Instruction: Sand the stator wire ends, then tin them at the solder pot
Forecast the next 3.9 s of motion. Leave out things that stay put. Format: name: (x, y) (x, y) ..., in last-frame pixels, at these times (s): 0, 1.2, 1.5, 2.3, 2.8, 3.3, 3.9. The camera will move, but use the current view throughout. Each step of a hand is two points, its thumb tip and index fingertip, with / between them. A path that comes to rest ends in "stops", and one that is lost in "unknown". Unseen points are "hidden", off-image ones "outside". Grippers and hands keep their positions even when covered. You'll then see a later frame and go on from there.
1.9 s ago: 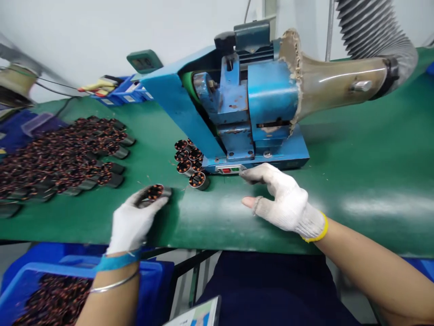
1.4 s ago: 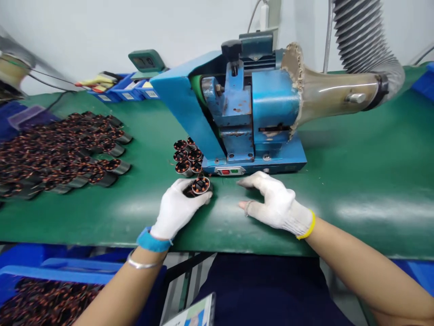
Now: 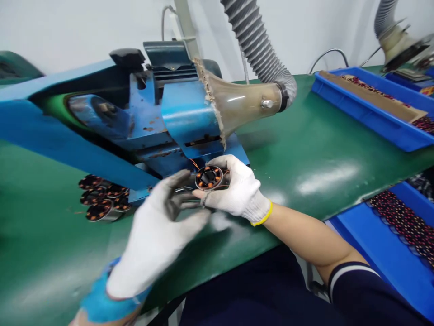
copper-wound stator: (209, 178) (221, 155) (219, 178) (209, 182) (214, 158) (222, 156) (218, 156)
left hand: (200, 195)/(182, 174) (216, 169)/(202, 154) (219, 201)/(204, 163) (212, 189)/(185, 172) (215, 158)/(191, 148) (217, 157)/(198, 148) (216, 159)/(194, 149)
right hand: (186, 201)/(205, 167) (184, 166)/(207, 145) (189, 207)/(192, 171) (212, 151)/(220, 153) (182, 168)/(188, 157) (187, 163)/(194, 160) (187, 168)/(193, 155)

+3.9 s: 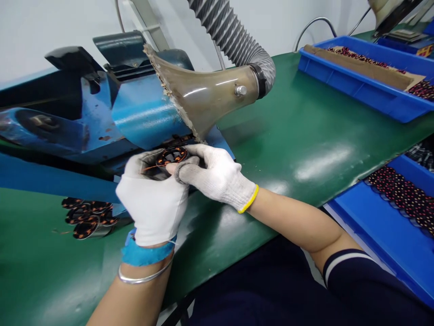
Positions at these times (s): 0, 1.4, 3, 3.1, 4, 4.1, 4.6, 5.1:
copper-wound stator: (87, 229) (87, 229) (87, 229) (87, 229) (190, 222) (180, 204) (176, 158) (184, 164)
left hand: (194, 160)/(169, 153) (191, 160)/(168, 156) (101, 236)/(76, 241) (125, 231)/(97, 231) (201, 228)/(197, 204) (197, 215)/(187, 190) (193, 175)/(178, 155) (204, 173)/(186, 151)
right hand: (159, 175)/(168, 159) (164, 155)/(170, 150) (169, 215)/(170, 199) (167, 217)/(169, 201) unknown

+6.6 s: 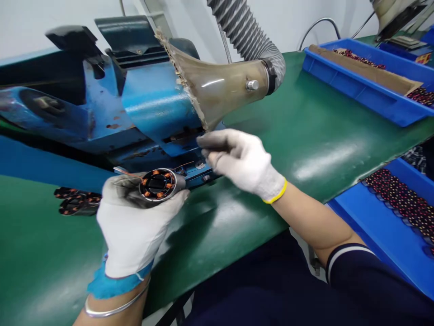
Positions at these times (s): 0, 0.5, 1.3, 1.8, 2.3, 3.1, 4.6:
copper-wound stator: (159, 185) (170, 194) (170, 183) (179, 153) (180, 147) (185, 181) (186, 187)
left hand: (185, 190)/(148, 182) (195, 184)/(167, 178) (198, 184)/(163, 166) (202, 157)/(179, 149) (199, 148)/(173, 150) (208, 180)/(188, 168) (204, 186)/(178, 167)
right hand: (199, 163)/(190, 144) (178, 191)/(186, 179) (167, 202)/(182, 171) (177, 168)/(179, 142) (172, 150)/(181, 146) (181, 184)/(182, 169) (186, 178)/(189, 173)

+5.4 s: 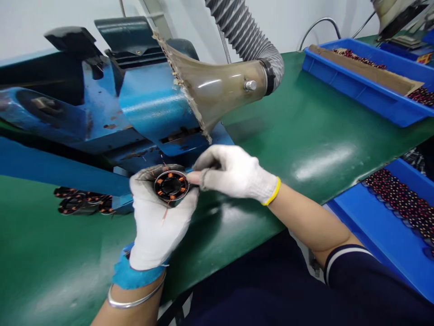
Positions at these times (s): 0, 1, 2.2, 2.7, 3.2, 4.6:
copper-wound stator: (172, 187) (174, 153) (113, 214) (16, 250) outside hidden
copper-wound stator: hidden hidden hidden (7, 223) (23, 223) (211, 148)
left hand: (195, 189)/(169, 170) (193, 158)/(166, 147) (75, 211)/(131, 200) unknown
right hand: (189, 176)/(198, 170) (154, 177)/(165, 160) (159, 244)/(162, 190) (179, 217)/(178, 190) (174, 218)/(172, 194) (162, 163)/(178, 144)

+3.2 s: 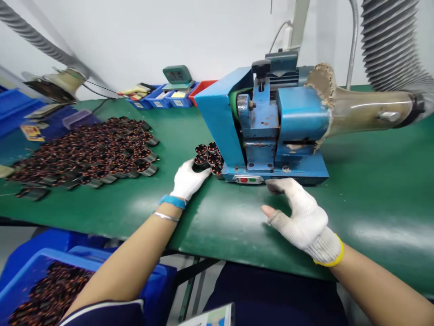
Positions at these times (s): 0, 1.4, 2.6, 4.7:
copper-wound stator: (201, 163) (398, 176) (406, 179) (384, 174)
left hand: (209, 169)/(196, 161) (305, 166)/(284, 150) (300, 172)/(277, 156) (294, 166)/(280, 150)
right hand: (262, 204)/(267, 185) (278, 161)/(286, 150) (275, 173)/(289, 154) (283, 164)/(285, 154)

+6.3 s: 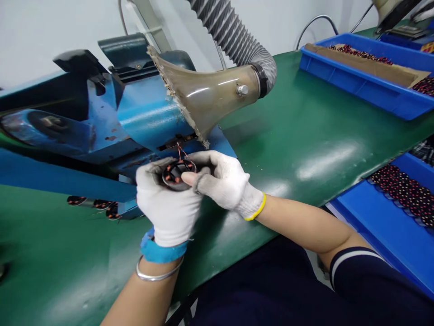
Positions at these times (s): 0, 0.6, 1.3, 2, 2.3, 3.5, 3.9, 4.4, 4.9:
copper-wound stator: (179, 174) (184, 172) (177, 157) (96, 270) outside outside outside outside hidden
copper-wound stator: (114, 213) (114, 213) (114, 213) (114, 213) (114, 213) hidden (88, 239) (157, 184) (177, 156)
left hand: (203, 167)/(170, 162) (204, 178)/(178, 162) (188, 162)/(171, 151) (118, 263)/(99, 249) unknown
right hand: (165, 177)/(182, 164) (171, 162)/(195, 155) (157, 164)/(170, 150) (173, 210)/(173, 193) (178, 209)/(177, 194) (178, 215)/(176, 202) (174, 231)/(172, 213) (153, 219)/(169, 172) (146, 172)/(169, 157)

